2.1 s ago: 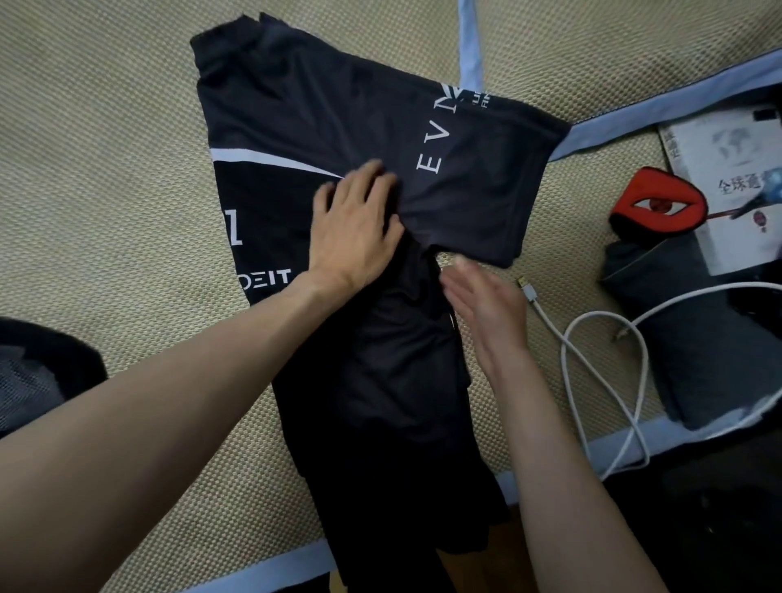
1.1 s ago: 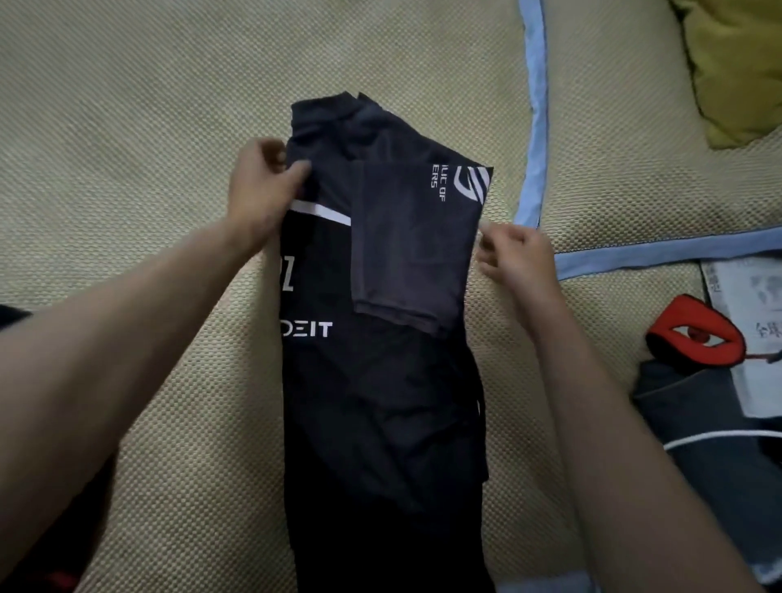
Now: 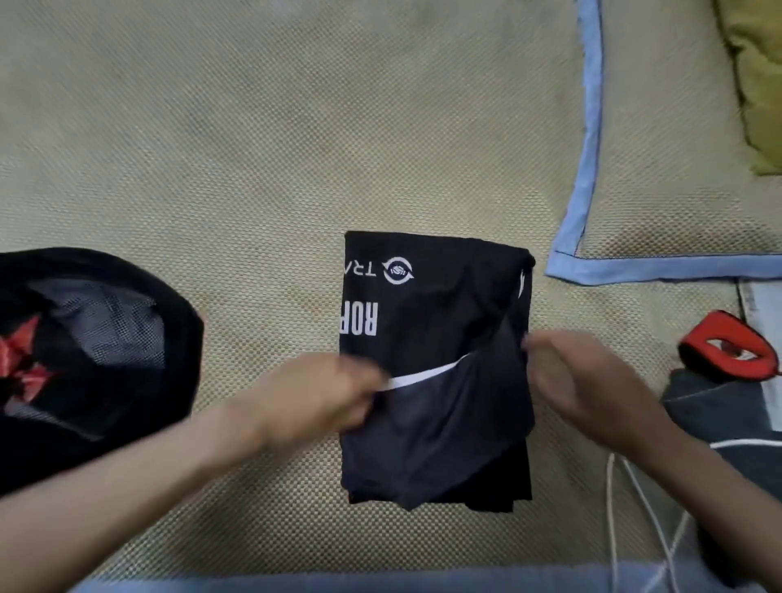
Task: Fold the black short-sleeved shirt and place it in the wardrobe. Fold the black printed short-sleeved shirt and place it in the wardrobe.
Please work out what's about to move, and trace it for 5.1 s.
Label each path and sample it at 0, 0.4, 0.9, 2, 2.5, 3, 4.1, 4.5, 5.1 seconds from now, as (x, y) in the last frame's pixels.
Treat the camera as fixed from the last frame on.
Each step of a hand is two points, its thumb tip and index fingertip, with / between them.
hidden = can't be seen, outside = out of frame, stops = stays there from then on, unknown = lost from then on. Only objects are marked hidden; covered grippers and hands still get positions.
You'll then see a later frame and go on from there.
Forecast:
black short-sleeved shirt with white lettering and stripe: (435, 369) (437, 371) (435, 452) hidden hidden hidden hidden hidden hidden
left hand: (373, 403)/(388, 385) (398, 255)/(398, 244) (396, 450)/(400, 378) unknown
right hand: (531, 374)/(521, 347) (477, 282)/(492, 265) (462, 465)/(477, 402) unknown

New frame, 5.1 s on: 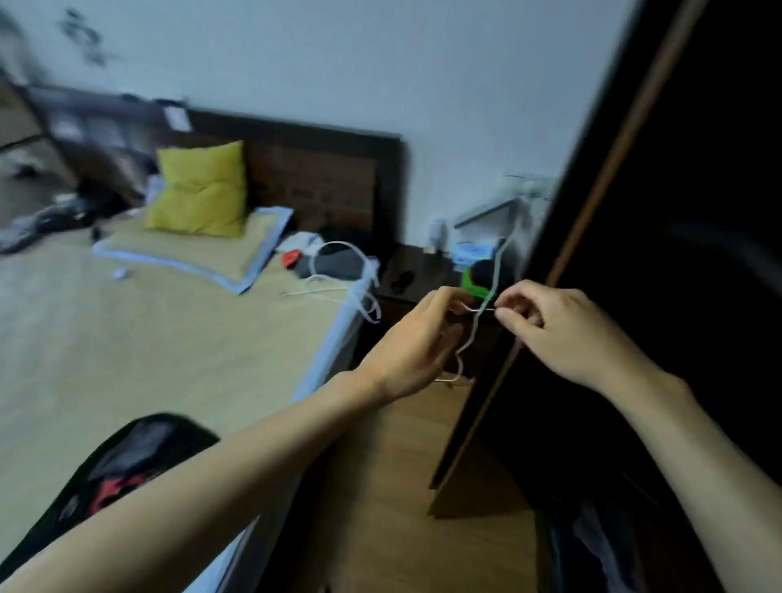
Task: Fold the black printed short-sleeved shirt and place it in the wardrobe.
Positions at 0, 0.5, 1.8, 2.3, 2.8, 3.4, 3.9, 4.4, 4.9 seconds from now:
black Astralis jersey with red collar trim: (104, 489) (104, 489) (59, 487) outside (61, 292) (118, 207) (154, 173) (210, 213) (206, 319)
black garment with grey mesh and red stripe: (159, 446) (159, 446) (159, 446) (177, 466) (173, 458) (149, 469) stops
left hand: (453, 329)/(464, 303) (87, 424)/(87, 414) (45, 508)/(43, 510) outside outside outside (39, 110)/(36, 144) (104, 184)/(111, 214) (134, 318)/(120, 327)
right hand: (494, 314)/(498, 310) (172, 383)/(186, 376) (107, 463)/(101, 459) outside outside/(14, 199) (101, 119)/(121, 122) (143, 89)/(151, 104) (196, 137)/(206, 150) (180, 287)/(191, 287)

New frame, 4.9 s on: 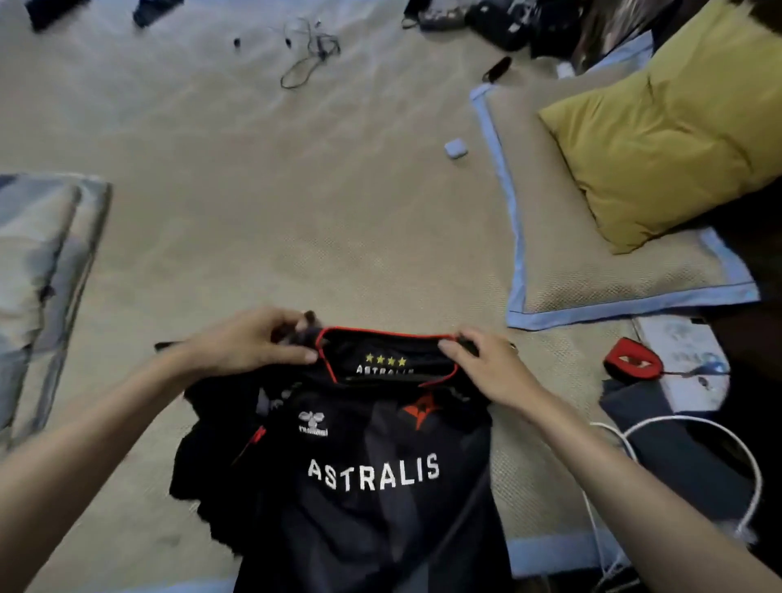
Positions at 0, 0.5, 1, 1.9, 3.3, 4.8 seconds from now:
black Astralis jersey with red collar trim: (379, 477) (367, 382) (372, 344) (378, 362) (343, 357) (325, 349)
left hand: (318, 355)/(293, 349) (333, 274)/(326, 279) (359, 279)/(354, 254) (294, 289)/(291, 269) (221, 292)/(223, 305) (216, 313)/(217, 309)
right hand: (440, 342)/(452, 356) (410, 271)/(414, 281) (405, 248)/(425, 255) (399, 307)/(398, 284) (258, 294)/(258, 277) (203, 275)/(222, 278)

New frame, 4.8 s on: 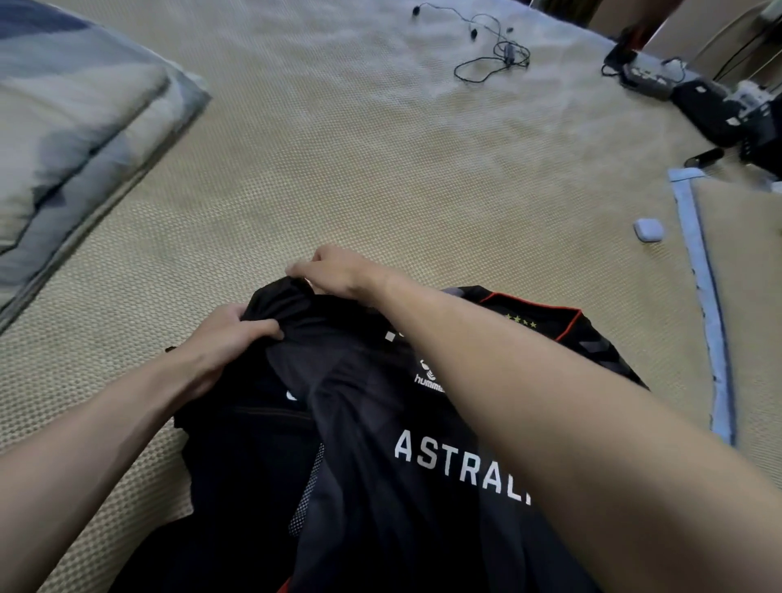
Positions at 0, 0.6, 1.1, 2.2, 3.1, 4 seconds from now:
black Astralis jersey with red collar trim: (440, 471) (432, 479) outside (547, 562) (567, 555) (564, 549)
left hand: (289, 339)/(287, 330) (255, 355)/(253, 324) (439, 413)/(438, 325) (549, 345)/(550, 328) (588, 320)/(568, 323) (601, 328)/(585, 294)
right hand: (290, 269)/(312, 284) (301, 263)/(298, 273) (420, 314)/(396, 340) (724, 554)/(687, 540) (755, 525)/(718, 516) (762, 515)/(741, 516)

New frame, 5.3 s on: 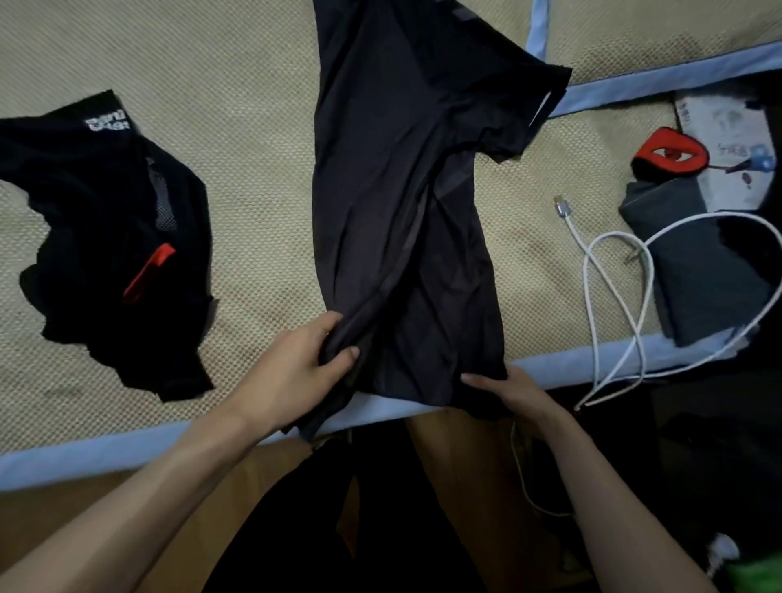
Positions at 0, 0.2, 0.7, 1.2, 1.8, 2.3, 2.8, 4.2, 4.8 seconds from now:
black Astralis jersey with red collar trim: (409, 208) (405, 222) (402, 236) (415, 224) (429, 239) (406, 216) (403, 192) (421, 207) (429, 222)
left hand: (354, 348)/(355, 341) (324, 352)/(331, 367) (259, 389)/(248, 411) (461, 490)/(445, 473) (424, 355)/(407, 346) (390, 14)/outside outside (451, 182)/(444, 187) (465, 196)/(474, 181)
right hand: (460, 376)/(464, 360) (476, 382)/(470, 387) (477, 419)/(478, 412) (498, 405)/(514, 403) (503, 423)/(515, 420) (512, 137)/(534, 120) (527, 121)/(530, 137) (455, 292)/(467, 292) (477, 314)/(501, 302)

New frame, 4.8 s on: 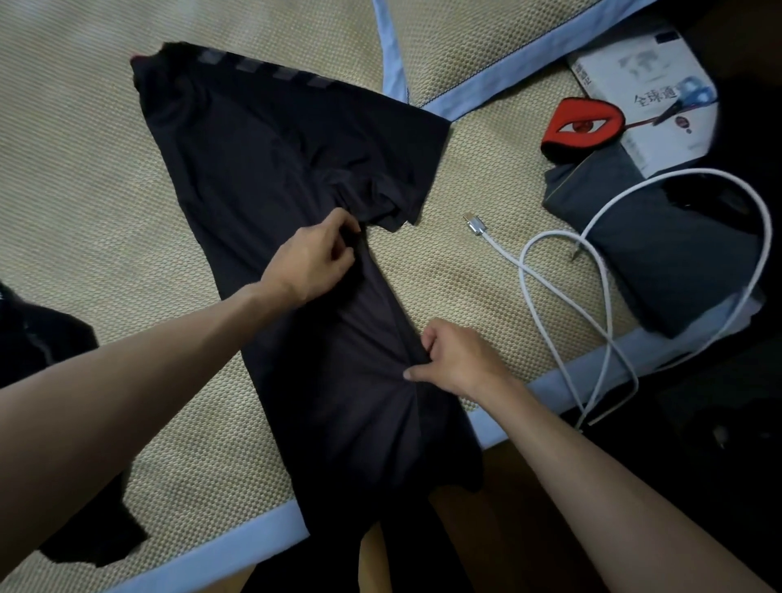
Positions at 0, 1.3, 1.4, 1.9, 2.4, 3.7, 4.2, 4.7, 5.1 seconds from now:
black Astralis jersey with red collar trim: (318, 293) (296, 264) (294, 263) (305, 264) (233, 155) (293, 251) (301, 251) (277, 247) (199, 163)
left hand: (351, 252)/(356, 233) (251, 140)/(223, 90) (192, 149)/(155, 110) (191, 95)/(176, 103) outside (193, 149)/(180, 149) (271, 419)/(293, 357) (170, 176)/(180, 173) outside
right hand: (404, 373)/(427, 352) (371, 63)/(372, 52) (276, 117)/(288, 107) (300, 124)/(305, 122) outside (300, 116)/(307, 105) (384, 402)/(338, 348) (305, 213)/(320, 206) (240, 3)/(229, 7)

